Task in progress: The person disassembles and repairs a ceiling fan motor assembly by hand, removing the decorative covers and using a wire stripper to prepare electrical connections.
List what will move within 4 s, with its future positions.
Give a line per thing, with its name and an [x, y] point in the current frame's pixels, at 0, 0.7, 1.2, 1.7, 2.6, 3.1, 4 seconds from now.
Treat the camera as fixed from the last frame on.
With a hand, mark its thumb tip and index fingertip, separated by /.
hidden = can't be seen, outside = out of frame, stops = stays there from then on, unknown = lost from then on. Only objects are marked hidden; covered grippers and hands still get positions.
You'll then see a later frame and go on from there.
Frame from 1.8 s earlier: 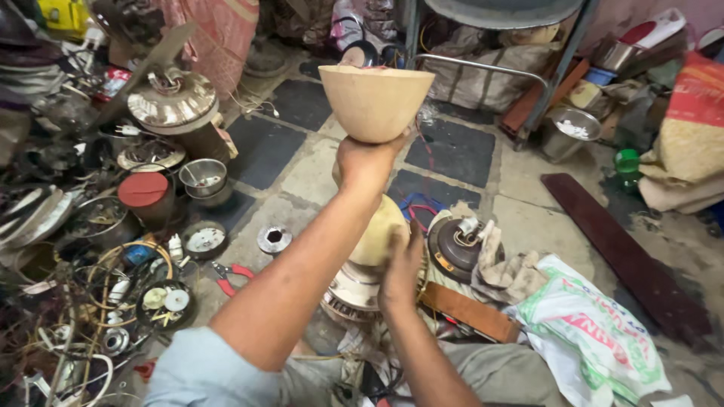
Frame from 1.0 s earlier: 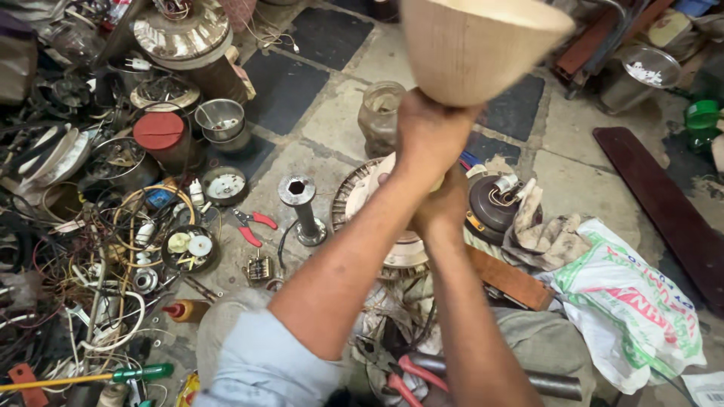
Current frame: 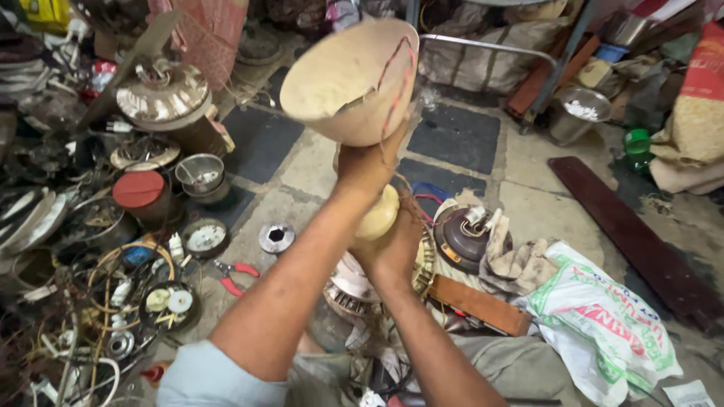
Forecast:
cream ceiling fan motor with downrod and canopies: [373, 215] [378, 208] [382, 212] [370, 214] [363, 226] [368, 224] [337, 212]
left hand: [408, 124]/[384, 106] [420, 163]/[415, 151] [420, 157]/[398, 132] [402, 157]/[373, 134] [387, 168]/[386, 173] [384, 153]/[382, 152] [307, 111]/[295, 123]
right hand: [336, 228]/[382, 190] [348, 220]/[379, 190] [348, 219]/[368, 187] [358, 214]/[375, 189] [394, 210]/[370, 195] [395, 205]/[371, 191] [374, 195]/[344, 186]

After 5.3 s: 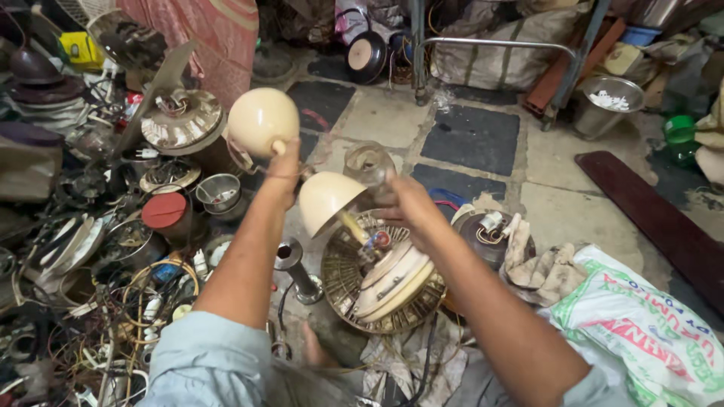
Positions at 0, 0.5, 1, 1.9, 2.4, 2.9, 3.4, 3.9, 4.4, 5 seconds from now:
cream ceiling fan motor with downrod and canopies: [333, 206] [334, 208] [350, 211] [355, 202] [353, 203] [358, 207] [335, 207] [364, 186] [349, 202] [368, 193]
left hand: [296, 137]/[306, 148] [305, 141]/[314, 155] [317, 144]/[325, 160] [360, 224]/[312, 209] [355, 231]/[326, 200] [361, 238]/[319, 195] [329, 230]/[304, 184] [325, 260]/[318, 235] [323, 313]/[313, 289] [354, 238]/[355, 225]
right hand: [389, 178]/[380, 184] [343, 212]/[336, 198] [350, 196]/[337, 201] [351, 219]/[344, 201] [346, 222]/[341, 201] [354, 215]/[346, 201] [353, 257]/[371, 257] [343, 223]/[356, 229] [359, 225]/[353, 217] [374, 213]/[366, 215]

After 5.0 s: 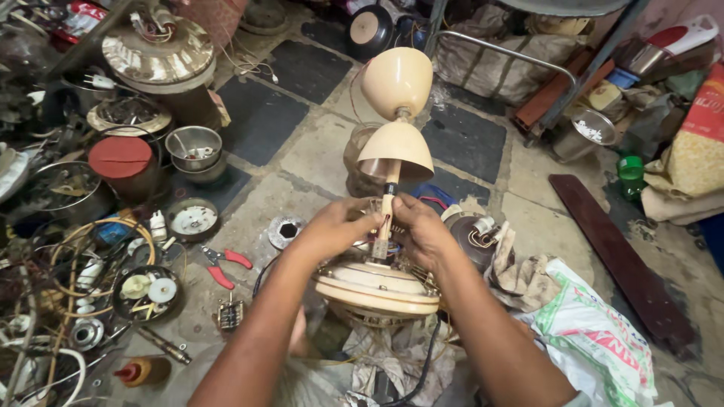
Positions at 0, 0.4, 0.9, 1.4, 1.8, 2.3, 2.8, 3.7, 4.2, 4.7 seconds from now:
cream ceiling fan motor with downrod and canopies: [394, 175] [384, 171] [378, 168] [385, 162] [390, 166] [398, 166] [415, 175] [418, 183] [395, 176] [412, 182]
left hand: [376, 221]/[372, 207] [389, 230]/[382, 226] [393, 236]/[373, 244] [399, 237]/[379, 245] [402, 239]/[379, 245] [405, 242]/[383, 247] [401, 245]/[389, 236] [401, 252]/[393, 237] [394, 241]/[390, 237] [406, 251]/[397, 238]
right hand: [396, 197]/[383, 197] [396, 203]/[395, 188] [384, 201]/[388, 183] [383, 199]/[387, 191] [398, 201]/[405, 193] [416, 213]/[395, 196] [428, 208]/[426, 203] [417, 219]/[407, 216] [396, 216]/[383, 220] [417, 224]/[400, 212]

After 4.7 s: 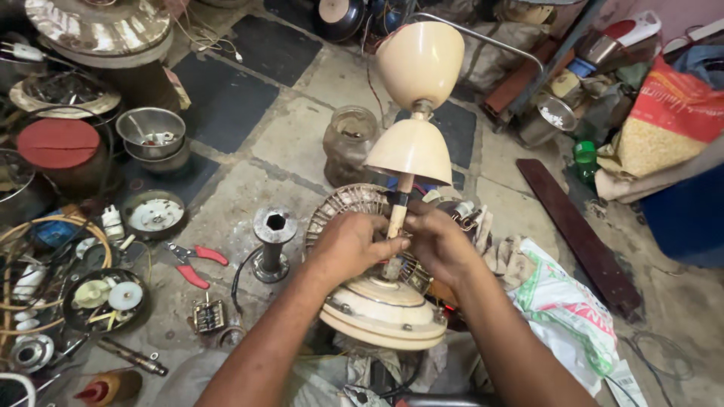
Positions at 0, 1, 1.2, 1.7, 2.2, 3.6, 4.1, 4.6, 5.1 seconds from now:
cream ceiling fan motor with downrod and canopies: [407, 172] [397, 168] [394, 167] [392, 166] [395, 168] [379, 160] stops
left hand: [404, 245]/[392, 231] [378, 186]/[378, 189] [419, 206]/[419, 198] [409, 249]/[386, 223] [400, 252]/[397, 231] [393, 222]/[387, 217] stops
right hand: [413, 216]/[393, 203] [401, 197]/[388, 190] [402, 206]/[391, 198] [402, 194]/[392, 194] [408, 206]/[398, 206] [455, 235]/[464, 235] [434, 246]/[439, 242] [443, 238]/[436, 239] [425, 241]/[433, 246]

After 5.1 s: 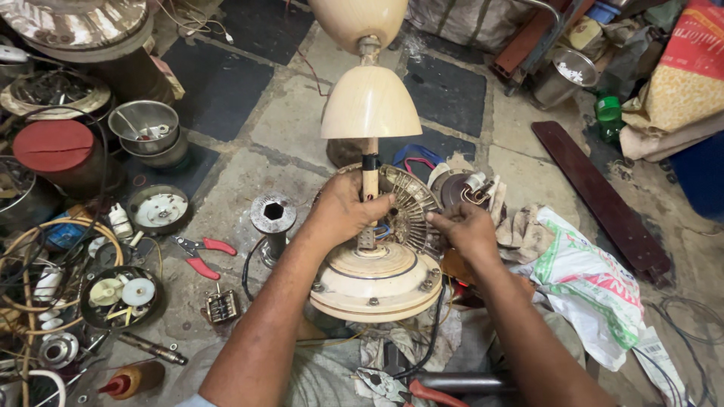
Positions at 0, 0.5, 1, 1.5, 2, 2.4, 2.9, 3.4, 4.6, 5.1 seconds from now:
cream ceiling fan motor with downrod and canopies: [370, 136] [370, 130] [365, 129] [355, 127] [355, 130] [358, 132] [381, 139] [375, 133] [392, 135] [406, 144]
left hand: [391, 200]/[386, 197] [391, 199]/[387, 194] [380, 202]/[384, 190] [374, 199]/[379, 188] [372, 203]/[371, 196] [381, 204]/[378, 199] [401, 216]/[386, 204] [372, 170]/[367, 169] [399, 210]/[398, 199] [400, 222]/[385, 198]
right hand: [430, 217]/[439, 222] [429, 195]/[434, 184] [380, 165]/[385, 166] [382, 158]/[373, 152] [366, 150]/[364, 152] [350, 168]/[339, 177] [386, 149]/[385, 145] [388, 149]/[384, 135] [362, 182]/[359, 187] [427, 162]/[415, 166]

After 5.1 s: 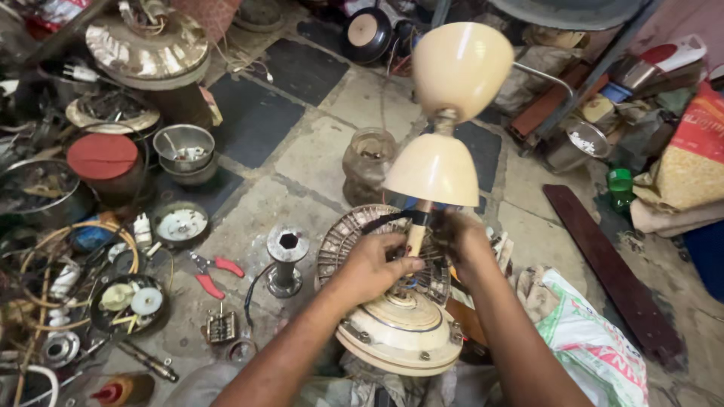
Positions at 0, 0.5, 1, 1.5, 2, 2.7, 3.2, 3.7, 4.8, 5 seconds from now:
cream ceiling fan motor with downrod and canopies: [429, 190] [437, 188] [431, 181] [428, 189] [422, 193] [436, 204] [442, 181] [426, 182] [437, 214] [465, 204]
left hand: [418, 263]/[405, 238] [408, 198]/[412, 195] [420, 267]/[420, 257] [428, 255]/[418, 248] [428, 265]/[431, 254] [421, 246]/[416, 224] [474, 367]/[485, 340] [431, 252]/[413, 234] [423, 272]/[428, 245] [435, 266]/[439, 242]
right hand: [446, 208]/[433, 210] [433, 201]/[431, 192] [419, 196]/[421, 181] [430, 217]/[429, 218] [402, 201]/[395, 197] [429, 213]/[433, 195] [426, 193]/[429, 176] [424, 200]/[425, 190] [425, 176]/[417, 176] [469, 216]/[465, 212]

